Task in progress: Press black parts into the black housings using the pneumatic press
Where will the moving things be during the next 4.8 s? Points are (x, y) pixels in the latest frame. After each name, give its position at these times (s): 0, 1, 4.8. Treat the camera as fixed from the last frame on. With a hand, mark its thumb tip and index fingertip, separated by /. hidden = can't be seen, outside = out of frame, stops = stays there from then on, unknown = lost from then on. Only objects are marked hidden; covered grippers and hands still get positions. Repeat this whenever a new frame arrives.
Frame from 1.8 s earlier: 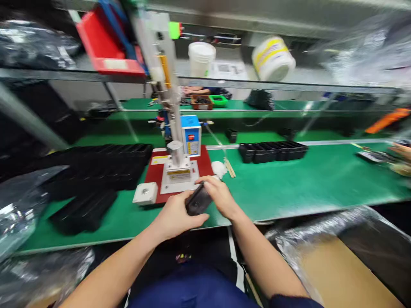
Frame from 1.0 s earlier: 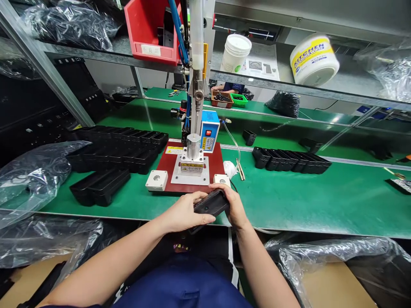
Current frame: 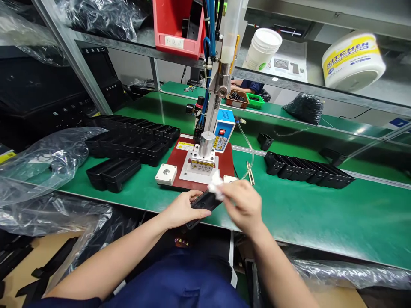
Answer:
black plastic housing: (204, 205) (204, 219) hidden
white wiping cloth: (216, 184) (247, 172) hidden
left hand: (211, 214)/(209, 198) (209, 227)/(212, 211) unknown
right hand: (223, 192)/(215, 187) (215, 244)/(210, 199) unknown

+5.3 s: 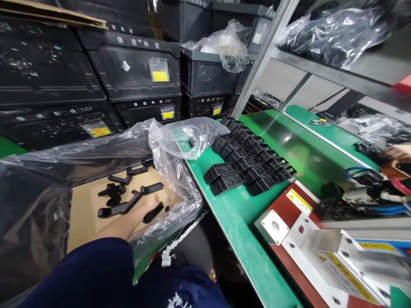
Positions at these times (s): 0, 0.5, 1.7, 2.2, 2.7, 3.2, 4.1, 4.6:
black ribbed insert part: (153, 212) (194, 199) outside outside outside outside outside outside
left hand: (163, 192)/(163, 194) (182, 182)/(182, 177) outside outside outside/(409, 228) outside outside/(404, 249) (346, 251)/(351, 235)

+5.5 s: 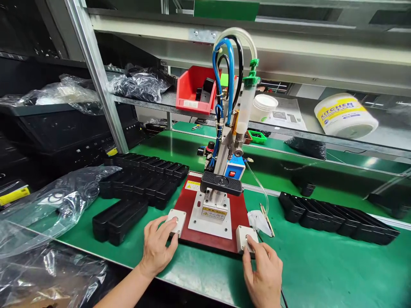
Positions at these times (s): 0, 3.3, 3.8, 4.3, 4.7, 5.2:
black plastic housing: hidden hidden outside outside (246, 304) (223, 273)

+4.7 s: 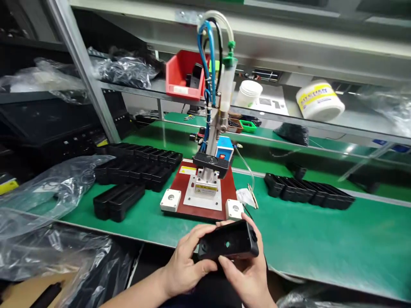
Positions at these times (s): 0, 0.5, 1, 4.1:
black plastic housing: (227, 242) (211, 225) (191, 244) (218, 239)
left hand: (215, 269)/(215, 228) (197, 229)/(193, 202) (203, 228)/(210, 229) (58, 193)/(50, 205)
right hand: (224, 253)/(244, 218) (219, 239)/(225, 216) (197, 265)/(199, 220) (217, 247)/(220, 239)

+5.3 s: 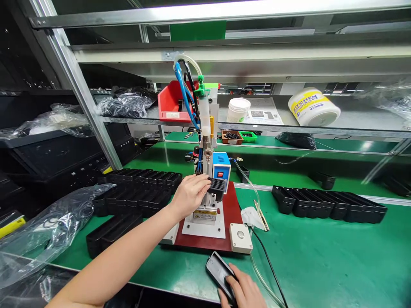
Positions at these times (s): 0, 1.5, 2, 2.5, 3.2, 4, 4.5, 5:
black plastic housing: (222, 275) (231, 241) (218, 257) (206, 272) stops
left hand: (208, 186)/(212, 182) (164, 237)/(169, 227) (150, 225)/(159, 226) (155, 226)/(163, 227) (156, 227)/(164, 228) stops
right hand: (225, 287)/(226, 278) (232, 249)/(239, 252) unknown

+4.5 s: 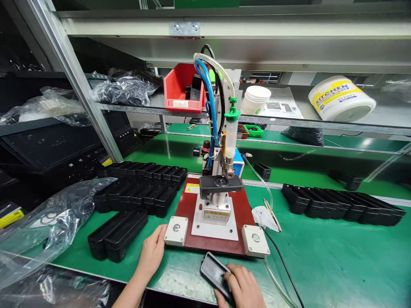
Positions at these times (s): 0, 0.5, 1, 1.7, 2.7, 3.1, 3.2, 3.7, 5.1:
black plastic housing: (218, 276) (218, 277) (218, 276) (217, 277) (228, 257) (204, 275) (201, 298) outside (220, 181)
left hand: (166, 228)/(171, 229) (167, 228)/(171, 229) (166, 228)/(171, 228) (158, 235)/(163, 230) (226, 276)/(206, 223) (212, 263)/(201, 216) (216, 279)/(218, 233) (211, 283)/(233, 277) (208, 181)/(215, 185)
right hand: (223, 286)/(224, 278) (223, 285)/(225, 278) (223, 285)/(225, 278) (220, 289)/(224, 279) (234, 273)/(237, 252) (233, 302)/(227, 270) outside/(227, 275) outside/(211, 294) (235, 167)/(226, 168)

